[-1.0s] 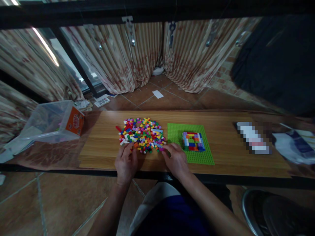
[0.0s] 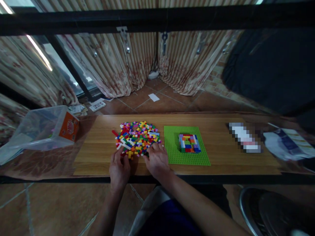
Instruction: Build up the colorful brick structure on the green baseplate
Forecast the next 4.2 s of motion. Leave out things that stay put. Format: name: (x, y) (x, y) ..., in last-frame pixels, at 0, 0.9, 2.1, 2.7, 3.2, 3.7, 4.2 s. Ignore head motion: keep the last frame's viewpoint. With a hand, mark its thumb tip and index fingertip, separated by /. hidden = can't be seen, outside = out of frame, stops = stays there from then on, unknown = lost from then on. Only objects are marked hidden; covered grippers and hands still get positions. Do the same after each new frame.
small black brick: hidden (158, 152) (167, 155) (176, 155) (196, 141) (187, 138) (186, 138)
small black brick: hidden hidden (133, 139) (135, 136) (138, 132) (157, 144) (168, 154)
left hand: (126, 155)/(125, 147) (127, 139)/(132, 135) (134, 139)/(132, 140) (138, 136)/(137, 138) (138, 134)/(138, 133) (157, 147)/(157, 144) (167, 156)/(169, 155)
right hand: (144, 156)/(147, 153) (158, 155)/(154, 151) (170, 155)/(167, 152) (178, 155)/(175, 152) (199, 144)/(195, 141) (189, 138)/(186, 137) (188, 138)/(186, 138)

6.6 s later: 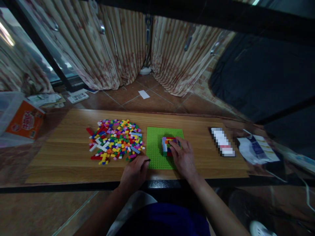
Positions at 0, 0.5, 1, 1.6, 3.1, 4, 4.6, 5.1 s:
small black brick: (148, 160) (148, 160) (154, 165) (165, 166) (175, 150) (170, 141) (170, 142) hidden
left hand: (147, 163)/(149, 162) (147, 163)/(150, 161) (152, 167)/(154, 163) (160, 166)/(161, 159) (160, 163)/(160, 162) (155, 166)/(158, 167) stops
right hand: (172, 148)/(169, 142) (171, 149)/(167, 143) (158, 175)/(153, 166) (166, 172)/(164, 165) (176, 154)/(175, 148) (171, 144)/(171, 140) (172, 146)/(171, 140) (169, 152)/(170, 141)

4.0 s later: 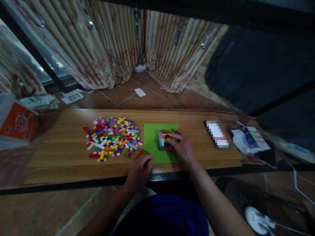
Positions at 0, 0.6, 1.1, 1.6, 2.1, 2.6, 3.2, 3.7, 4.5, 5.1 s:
left hand: (153, 160)/(156, 161) (153, 161)/(156, 161) (152, 161)/(156, 161) (152, 161)/(155, 162) (150, 163)/(153, 164) (131, 164)/(134, 161) (133, 162)/(134, 158) (127, 157)/(129, 154) (93, 149)/(99, 144) (96, 145)/(98, 144)
right hand: (168, 139)/(168, 136) (169, 141)/(167, 135) (166, 147)/(167, 136) (165, 146)/(165, 139) (167, 144)/(168, 138) (136, 151)/(137, 149) (142, 150)/(141, 152) (138, 156)/(137, 160) (138, 153)/(139, 156) (141, 154)/(141, 157)

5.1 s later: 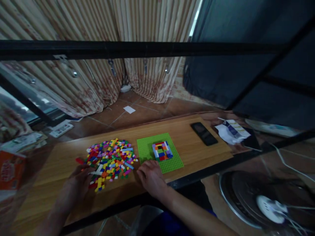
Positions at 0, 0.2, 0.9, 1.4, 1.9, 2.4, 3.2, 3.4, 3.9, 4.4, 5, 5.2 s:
long white brick: (96, 173) (95, 169) (116, 165) (127, 165) (146, 171) (163, 147) stops
small dark blue brick: hidden hidden hidden (124, 164) (140, 170) (142, 173) (143, 174) (144, 175) (144, 174) (144, 175) (146, 175) (147, 179)
left hand: (91, 175)/(93, 173) (89, 174)/(90, 173) (115, 170)/(116, 167) (121, 165)/(123, 164) (140, 167)/(142, 170) (142, 175)/(144, 174) (144, 175)/(145, 175) (143, 175)/(146, 175) (143, 175)/(146, 174) (144, 175)/(145, 175) (144, 179)/(148, 175) (145, 182)/(149, 178)
right hand: (138, 172)/(139, 175) (139, 172)/(139, 176) (117, 166)/(117, 159) (126, 165)/(124, 159) (146, 170)/(143, 168) (164, 149)/(163, 148) (164, 149)/(163, 148) (171, 145)/(170, 145) (163, 146)/(165, 141) (162, 147)/(164, 141) (151, 178)/(147, 171) (148, 180)/(144, 178)

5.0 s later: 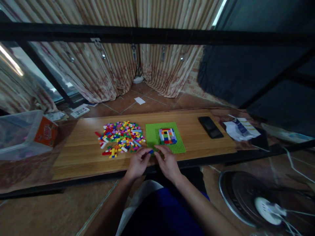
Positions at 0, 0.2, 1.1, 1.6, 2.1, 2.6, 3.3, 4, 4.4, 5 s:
small dark blue brick: (151, 152) (152, 155) (175, 144) (168, 139) stops
left hand: (149, 154)/(153, 152) (150, 156)/(154, 154) (151, 156)/(153, 156) (152, 156)/(154, 156) (152, 156)/(154, 155) (151, 155)/(154, 155) (151, 155)/(153, 155) (112, 154)/(107, 149) (114, 151)/(101, 145) (113, 150)/(109, 142)
right hand: (156, 153)/(153, 147) (153, 154)/(149, 153) (177, 146)/(175, 145) (168, 140)/(167, 140) (168, 137)/(166, 137) (168, 137)/(167, 136) (168, 137)/(166, 135) (174, 137)/(173, 136) (142, 149)/(140, 148) (124, 152)/(125, 151)

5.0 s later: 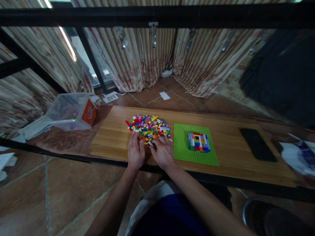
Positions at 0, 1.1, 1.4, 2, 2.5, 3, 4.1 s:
short white brick: (150, 144) (200, 157) (210, 154) (205, 145) (204, 145) stops
left hand: (141, 141)/(138, 133) (145, 141)/(140, 134) (145, 140)/(140, 133) (146, 141)/(142, 135) (144, 142)/(144, 137) (144, 142)/(145, 138) (146, 142)/(146, 139)
right hand: (151, 146)/(152, 144) (205, 159)/(201, 157) (216, 157)/(212, 156) (208, 148)/(204, 144) (206, 148)/(203, 145) (205, 148)/(203, 144) (212, 142)/(210, 142)

